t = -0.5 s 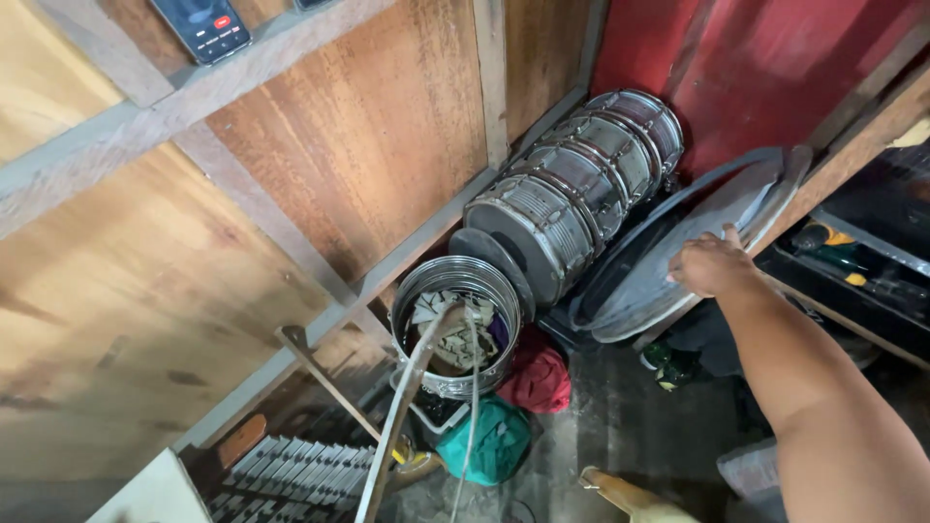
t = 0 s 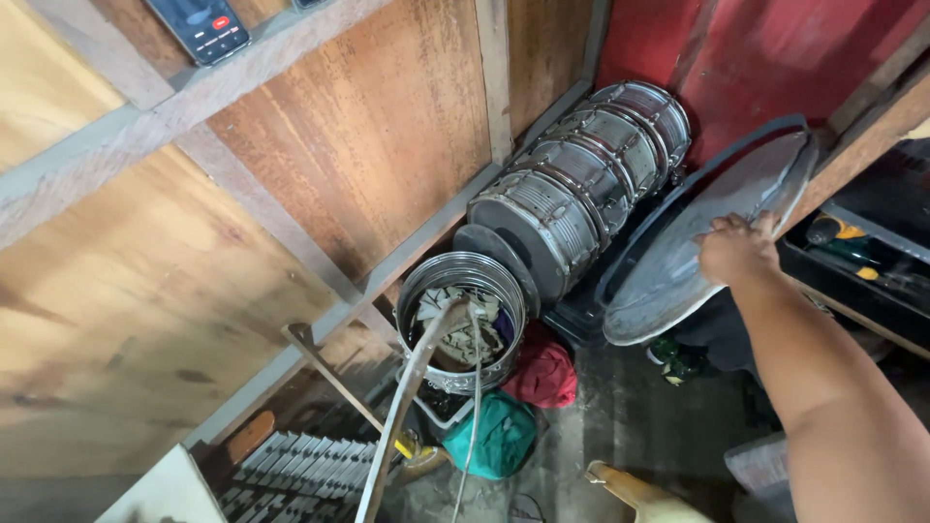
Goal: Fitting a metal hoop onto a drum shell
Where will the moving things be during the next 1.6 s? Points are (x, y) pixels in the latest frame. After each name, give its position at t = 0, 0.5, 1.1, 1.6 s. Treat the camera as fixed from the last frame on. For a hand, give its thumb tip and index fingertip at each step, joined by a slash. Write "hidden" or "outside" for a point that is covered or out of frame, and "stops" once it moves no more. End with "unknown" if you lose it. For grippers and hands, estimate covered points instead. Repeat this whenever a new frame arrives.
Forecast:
large gray drumhead: (708, 238) (750, 411) stops
right hand: (705, 249)/(699, 245) (638, 507)/(630, 464) outside outside

